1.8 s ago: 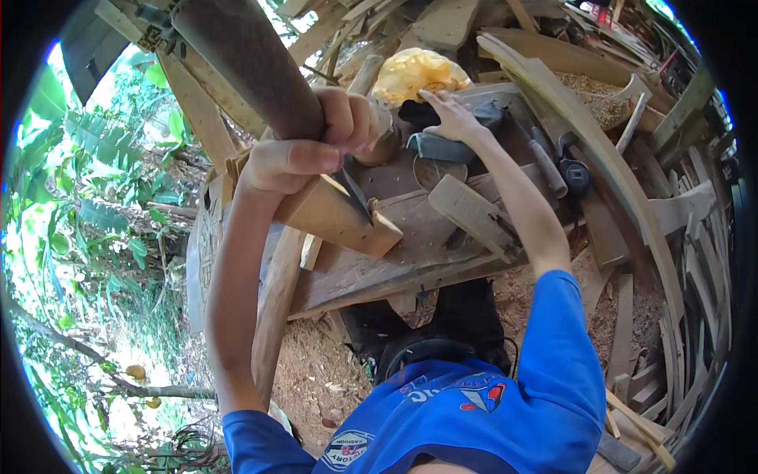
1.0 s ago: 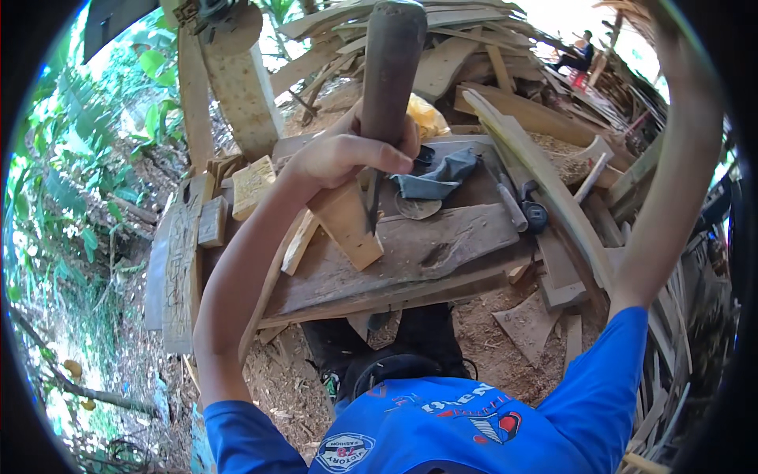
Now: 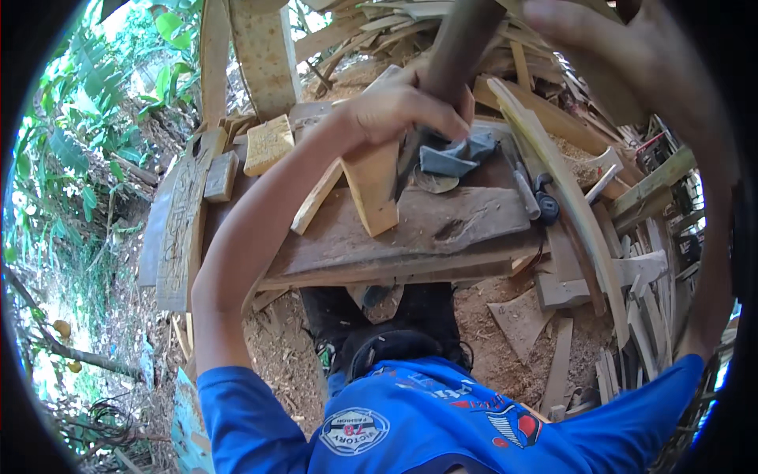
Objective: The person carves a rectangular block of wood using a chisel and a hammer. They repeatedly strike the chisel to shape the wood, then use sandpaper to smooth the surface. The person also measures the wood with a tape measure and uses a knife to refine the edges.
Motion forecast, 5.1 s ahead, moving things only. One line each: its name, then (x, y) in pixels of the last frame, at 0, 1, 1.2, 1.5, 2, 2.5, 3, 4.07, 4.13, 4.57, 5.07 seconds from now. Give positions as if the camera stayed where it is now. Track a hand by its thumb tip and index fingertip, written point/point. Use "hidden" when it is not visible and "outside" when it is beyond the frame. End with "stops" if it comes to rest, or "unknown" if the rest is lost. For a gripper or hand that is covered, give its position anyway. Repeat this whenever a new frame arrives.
large wooden-handled chisel: (431, 107) (428, 101) (434, 104) (408, 111) (429, 105) (433, 104) (429, 89) (440, 97) (453, 104) (454, 107) (519, 84)
tapered light wood block: (372, 184) (371, 177) (372, 186) (361, 182) (384, 179) (398, 179) (404, 170) (386, 210) (388, 208) (398, 173) (421, 138)
worn wooden mallet block: (580, 41) (577, 44) (576, 45) (537, 152) (538, 199) stops
left hand: (460, 135)/(464, 127) (461, 123)/(463, 116) (464, 126)/(463, 118) (447, 114)/(447, 111) (474, 71)/(455, 74) (423, 157)/(399, 134) (408, 169)/(404, 135) (372, 220)/(373, 183) (374, 211)/(376, 175) (398, 160)/(390, 122) (426, 112)/(415, 91)
right hand: (660, 155)/(660, 102) (646, 119)/(642, 76) (649, 127)/(646, 87) (539, 174)/(545, 129) (482, 25)/(485, 5) outside outside outside outside outside outside/(550, 1)

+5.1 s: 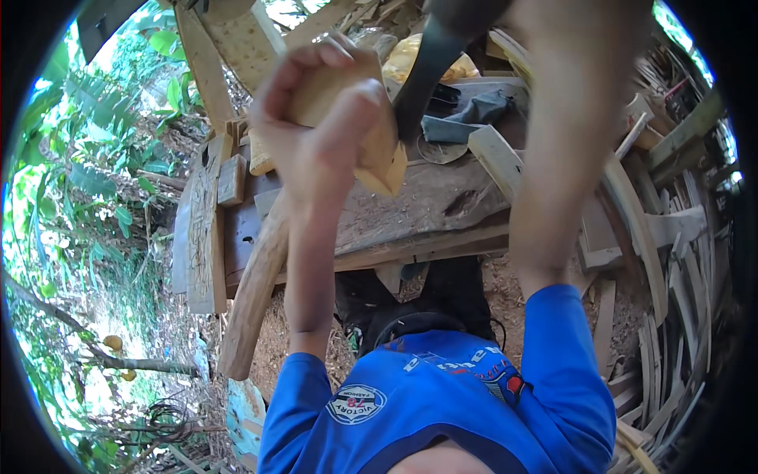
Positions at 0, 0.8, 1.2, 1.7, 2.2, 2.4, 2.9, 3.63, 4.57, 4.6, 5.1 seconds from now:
large wooden-handled chisel: (444, 36) (397, 94) (410, 95) (476, 165) (575, 178) (464, 162) (490, 150) (661, 198) (633, 216) (578, 187) (473, 180)
tapered light wood block: (361, 128) (362, 160) (345, 161) (343, 163) (346, 161) (348, 150) (350, 152) (346, 157) (361, 156) (355, 160) (356, 149)
left hand: (360, 98)/(343, 78) (366, 131)/(337, 100) (323, 164)/(352, 109) (349, 154)/(336, 102) (352, 137)/(320, 113) (349, 130)/(321, 106) (351, 122)/(318, 105) (359, 132)/(322, 112) (364, 138)/(333, 107) (367, 138)/(334, 108) (352, 132)/(339, 97)
right hand: outside outside outside (475, 106)/(496, 78) (496, 180)/(512, 178) (431, 130)/(472, 133) (461, 123)/(498, 123) (672, 193)/(657, 193) (558, 157)/(571, 181) (521, 148)/(538, 168) (477, 136)/(504, 132)

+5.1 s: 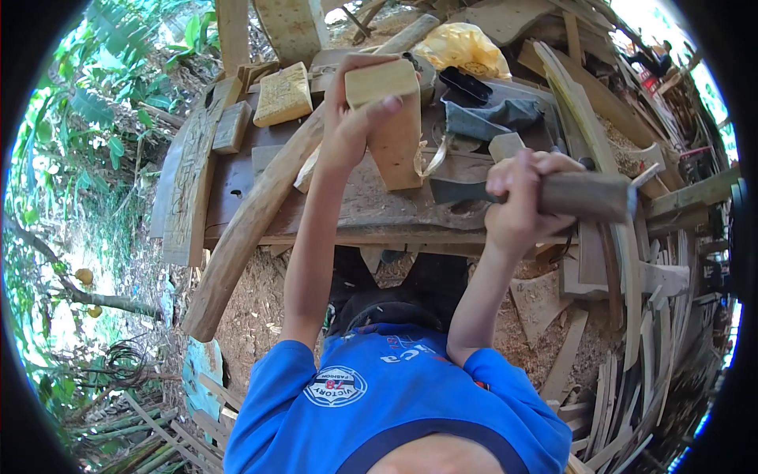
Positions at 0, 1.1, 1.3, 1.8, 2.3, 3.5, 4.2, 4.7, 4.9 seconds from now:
large wooden-handled chisel: (503, 192) (531, 185) (612, 225) (496, 209) (403, 204) stops
tapered light wood block: (391, 122) (389, 121) (382, 117) (333, 177) (363, 172) (327, 189) stops
black phone in a clamp holder: (465, 85) (465, 85) (465, 85) (465, 85) (465, 85) (347, 83) (393, 59) stops
yellow plastic bag: (462, 49) (462, 49) (462, 49) (462, 49) (462, 49) (462, 49) (462, 49) (464, 55) (472, 61)
left hand: (396, 103)/(388, 61) (418, 109)/(377, 64) (411, 109)/(372, 65) (329, 206)/(276, 150) (317, 219)/(325, 180) (364, 82)/(347, 62) (393, 28)/(375, 31) (430, 40)/(425, 40) (432, 42)/(434, 42)
right hand: (531, 152)/(560, 159) (532, 147)/(578, 152) (666, 250)/(661, 256) (458, 197)/(484, 201) (410, 230)/(392, 206) (446, 175)/(450, 148) (453, 180)/(453, 168) (443, 192)/(444, 181) (445, 196)/(447, 185)

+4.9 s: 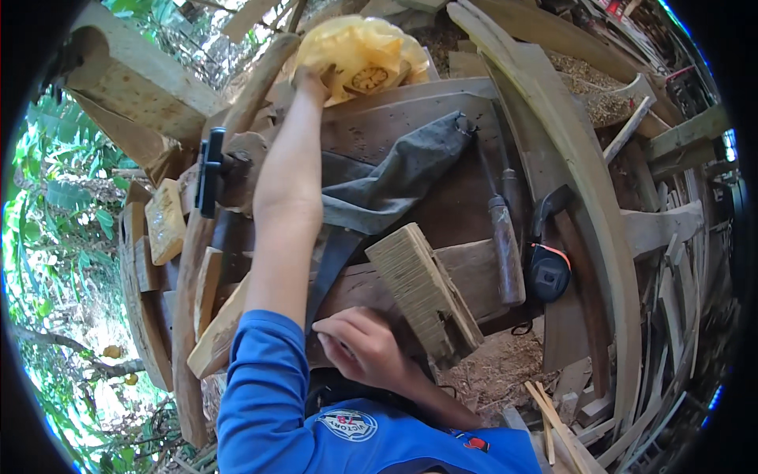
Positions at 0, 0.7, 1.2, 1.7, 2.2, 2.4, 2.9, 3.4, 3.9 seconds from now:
yellow plastic bag: (362, 57) (363, 45) (367, 53) (364, 51) (354, 57) (357, 59) (352, 55) (345, 53) (334, 52)
left hand: (304, 56)/(310, 52) (347, 51)/(343, 44) (360, 49)/(354, 40) (349, 64)/(345, 58) (345, 75)/(341, 71) (344, 76)/(340, 72) (328, 69)/(322, 67) (308, 72)/(309, 63) (297, 59)/(289, 53)
right hand: (322, 343)/(317, 336) (332, 358)/(323, 335) (334, 354)/(324, 334) (333, 343)/(326, 327) (335, 329)/(327, 317) (335, 329)/(327, 317) (336, 319)/(330, 312) (336, 309)/(330, 304) (335, 300)/(330, 296)

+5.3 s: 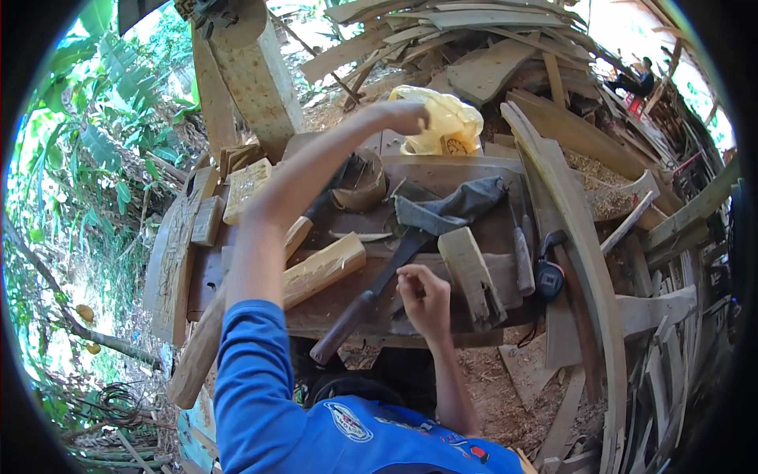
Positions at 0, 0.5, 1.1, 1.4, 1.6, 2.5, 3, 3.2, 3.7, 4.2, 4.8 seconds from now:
large wooden-handled chisel: (370, 295) (370, 295) (370, 295) (370, 295) (370, 295) (370, 295) (370, 295) (370, 295) (404, 282) (421, 298) (473, 326)
tapered light wood block: (314, 274) (314, 274) (314, 274) (314, 274) (314, 274) (314, 274) (314, 274) (314, 274) (314, 274) (314, 274) (224, 348)
wooden block with clock drawing: (455, 146) (449, 158) (436, 184) (339, 288) (318, 304) (277, 321) (294, 315) (379, 278) (498, 214) stops
left hand: (421, 134)/(426, 129) (458, 149)/(444, 144) (418, 182)/(416, 167) (333, 296)/(327, 255) (321, 314)/(301, 271) (222, 315)/(288, 271) (241, 311)/(311, 277) (334, 334)/(329, 291) (362, 359)/(347, 314) (297, 326)/(275, 291) (254, 355)/(216, 314)
right hand: (406, 278)/(404, 273) (404, 288)/(403, 280) (407, 279)/(406, 271) (362, 330)/(367, 296) (342, 337)/(350, 302) (299, 363)/(299, 346) (313, 343)/(313, 324) (398, 287)/(407, 272) (458, 261)/(462, 247) (387, 340)/(376, 321) (440, 435)/(448, 382)

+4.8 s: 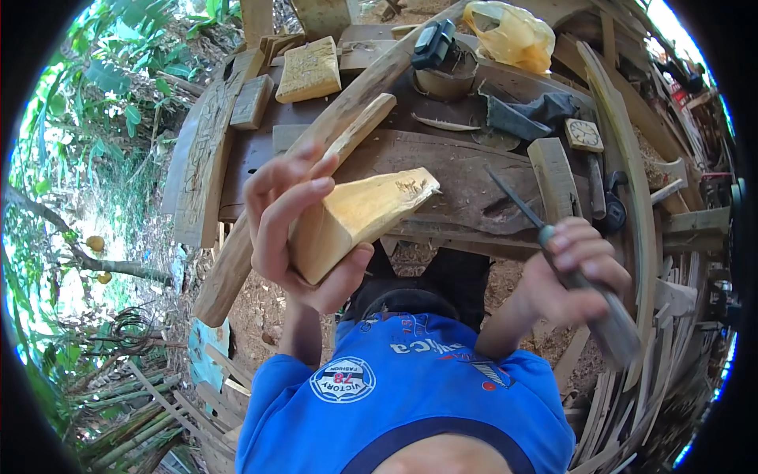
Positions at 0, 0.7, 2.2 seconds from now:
large wooden-handled chisel: (551, 238) (543, 332) (492, 112)
tapered light wood block: (355, 216) (371, 213) (402, 170)
left hand: (367, 235)/(322, 173) (401, 226)/(368, 169) (509, 163)/(527, 119)
right hand: (594, 329)/(594, 274) (573, 415)/(596, 385) (578, 85)/outside

